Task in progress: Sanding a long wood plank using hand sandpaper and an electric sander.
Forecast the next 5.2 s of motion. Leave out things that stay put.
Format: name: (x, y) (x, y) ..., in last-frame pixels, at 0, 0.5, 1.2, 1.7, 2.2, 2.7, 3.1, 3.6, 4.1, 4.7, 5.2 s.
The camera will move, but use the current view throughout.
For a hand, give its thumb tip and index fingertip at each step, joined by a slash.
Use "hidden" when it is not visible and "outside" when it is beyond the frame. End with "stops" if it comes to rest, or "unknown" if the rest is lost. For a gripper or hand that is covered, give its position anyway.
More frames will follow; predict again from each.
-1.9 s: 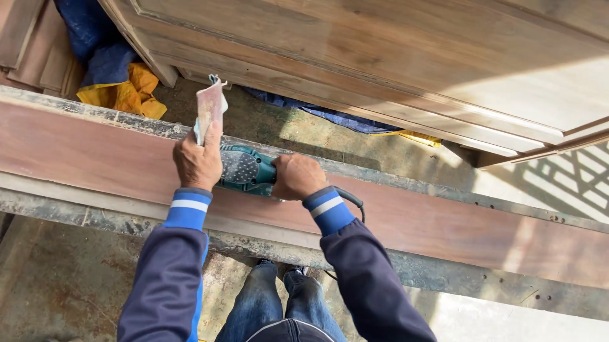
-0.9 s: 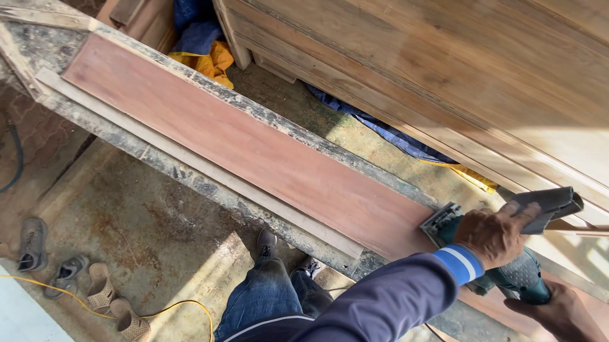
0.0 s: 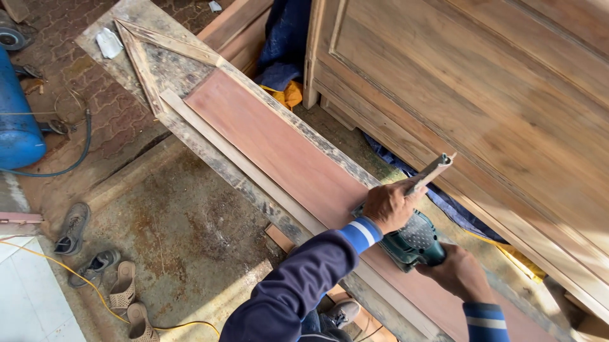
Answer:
teal electric sander: (407, 236) (292, 146) (412, 216) outside outside (527, 319) (412, 224) (457, 259) outside outside (494, 302)
folded pinkish-brown sandpaper: (428, 174) (297, 88) (439, 156) outside outside (556, 249) (421, 157) (465, 191) outside outside (514, 231)
light blue sandpaper: hidden (272, 103) (414, 165) hidden hidden hidden hidden hidden hidden hidden hidden
left hand: (423, 187)/(421, 184) (292, 105)/(288, 113) (434, 170)/(423, 171) outside outside (554, 268)/(546, 257) (416, 173)/(406, 182) (466, 208)/(450, 213) outside outside (512, 248)/(505, 245)
right hand: (417, 268)/(431, 258) (310, 176)/(319, 174) (416, 248)/(428, 243) outside outside outside/(550, 341) (425, 255)/(431, 237) (470, 292)/(477, 276) outside outside (507, 336)/(517, 322)

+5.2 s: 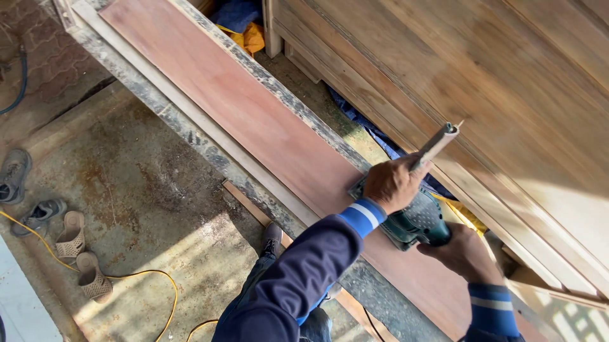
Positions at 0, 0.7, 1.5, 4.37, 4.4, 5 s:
teal electric sander: (412, 219) (270, 91) (353, 173) (522, 336) stops
folded pinkish-brown sandpaper: (434, 146) outside (357, 97) (241, 235) (245, 233) (288, 232)
light blue sandpaper: hidden (220, 15) hidden hidden hidden (262, 226)
left hand: (428, 162)/(427, 162) (228, 5)/(236, 18) (353, 108)/(354, 114) (235, 253)/(238, 236) (236, 251)/(240, 234) (279, 240)/(286, 239)
right hand: (422, 249)/(433, 238) (264, 112)/(283, 100) (352, 201)/(367, 194) outside outside (286, 265)/(321, 244)

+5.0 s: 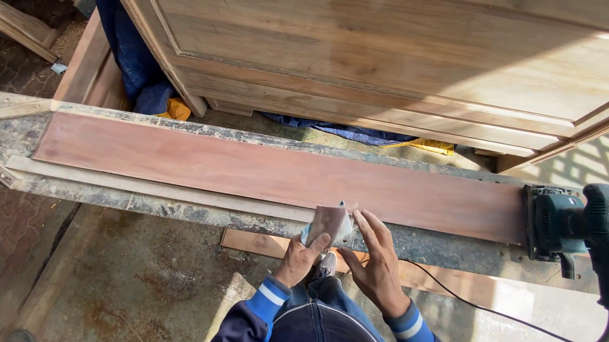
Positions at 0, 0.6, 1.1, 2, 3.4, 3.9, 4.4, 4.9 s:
folded pinkish-brown sandpaper: (329, 226) (274, 210) (351, 162) (346, 136) (410, 138) (426, 171) (426, 168) (397, 160)
light blue sandpaper: (306, 234) (262, 205) (242, 132) (225, 134) (221, 135) (220, 130) (219, 133) (227, 137)
left hand: (326, 235)/(331, 234) (263, 206)/(272, 214) (234, 146)/(250, 127) (222, 151)/(233, 130) (216, 150)/(228, 131) (215, 146)/(228, 128) (212, 151)/(227, 129) (219, 154)/(234, 133)
right hand: (344, 245)/(359, 212) (281, 209)/(292, 195) (339, 172)/(353, 170) (339, 138)/(351, 127) (392, 147)/(403, 133) (405, 178)/(420, 171) (404, 175)/(418, 169) (391, 167)/(406, 159)

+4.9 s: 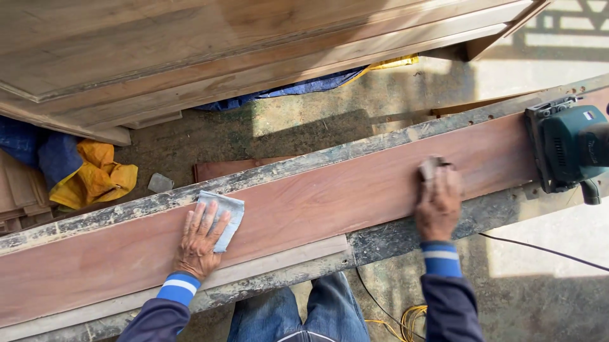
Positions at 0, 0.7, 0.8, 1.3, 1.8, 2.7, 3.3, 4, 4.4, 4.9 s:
folded pinkish-brown sandpaper: (431, 170) (335, 160) (231, 186) (253, 199) (308, 210) (437, 163) (479, 135) (331, 160) (470, 138) (472, 141)
light blue sandpaper: (220, 219) (131, 235) (132, 233) (135, 232) (132, 229) (305, 191) (256, 192) (263, 191) (405, 158) (365, 186)
left hand: (220, 241)/(227, 212) (133, 256)/(139, 230) (135, 254)/(138, 228) (139, 253)/(143, 227) (138, 249)/(140, 224) (288, 207)/(313, 189) (246, 207)/(267, 191) (249, 210)/(272, 189) (398, 182)/(415, 158) (346, 198)/(373, 183)
right hand: (427, 181)/(441, 166) (335, 174)/(335, 157) (237, 196)/(239, 179) (257, 205)/(260, 195) (305, 222)/(318, 207) (428, 176)/(444, 162) (470, 143)/(484, 134) (337, 172)/(342, 152) (459, 151)/(475, 139) (462, 154)/(478, 141)

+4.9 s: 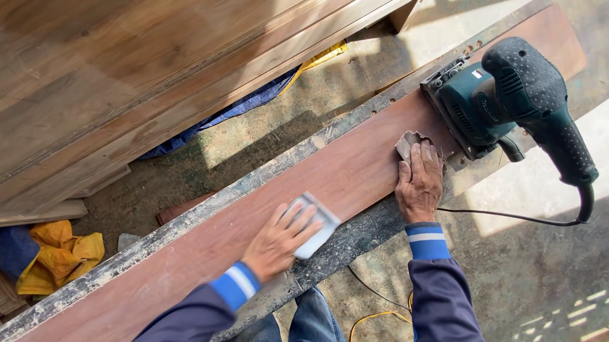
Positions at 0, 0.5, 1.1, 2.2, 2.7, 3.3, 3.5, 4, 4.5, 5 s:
folded pinkish-brown sandpaper: (409, 146) (412, 146) (414, 148) (306, 157) (273, 181) (278, 185) (347, 151) (386, 171) (342, 143) (291, 178)
light blue sandpaper: (312, 224) (283, 246) (238, 220) (171, 259) (173, 258) (176, 259) (177, 259) stops
left hand: (297, 242)/(318, 220) (278, 271)/(291, 244) (240, 236)/(254, 212) (181, 278)/(178, 253) (183, 277)/(178, 251) (185, 283)/(181, 253) (186, 285)/(182, 254) (184, 283)/(181, 252) (186, 286)/(181, 253) (190, 285)/(185, 252)
right hand: (403, 163)/(416, 145) (403, 162)/(417, 145) (405, 164)/(418, 146) (310, 174)/(314, 157) (280, 189)/(280, 172) (284, 195)/(285, 177) (343, 164)/(353, 147) (373, 188)/(385, 172) (339, 158)/(347, 141) (296, 190)/(299, 171)

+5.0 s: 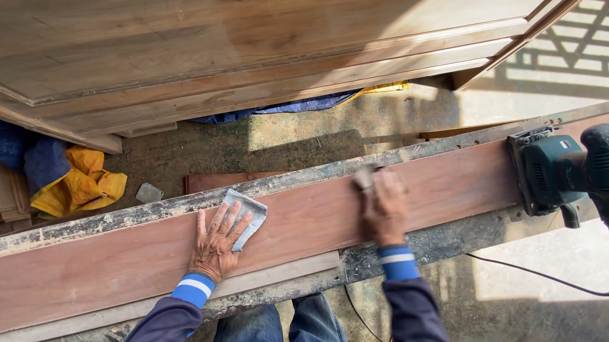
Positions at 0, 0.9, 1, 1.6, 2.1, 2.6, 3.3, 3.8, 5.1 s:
folded pinkish-brown sandpaper: (367, 178) (245, 203) (190, 226) (201, 235) (198, 260) (227, 253) (353, 211) (457, 181) (423, 162)
light blue sandpaper: (243, 219) (147, 239) (147, 238) (142, 233) (140, 236) (146, 231) (263, 230) (326, 220) (252, 226)
left hand: (241, 246)/(251, 213) (141, 272)/(152, 234) (143, 267)/(151, 233) (142, 261)/(150, 226) (140, 260)/(147, 229) (146, 253)/(154, 225) (247, 246)/(273, 228) (307, 242)/(335, 222) (249, 250)/(258, 222)
right hand: (368, 190)/(377, 174) (249, 216)/(253, 200) (201, 236)/(202, 213) (201, 250)/(204, 227) (207, 268)/(215, 246) (227, 268)/(238, 247) (355, 224)/(363, 206) (449, 195)/(461, 182) (406, 180)/(415, 165)

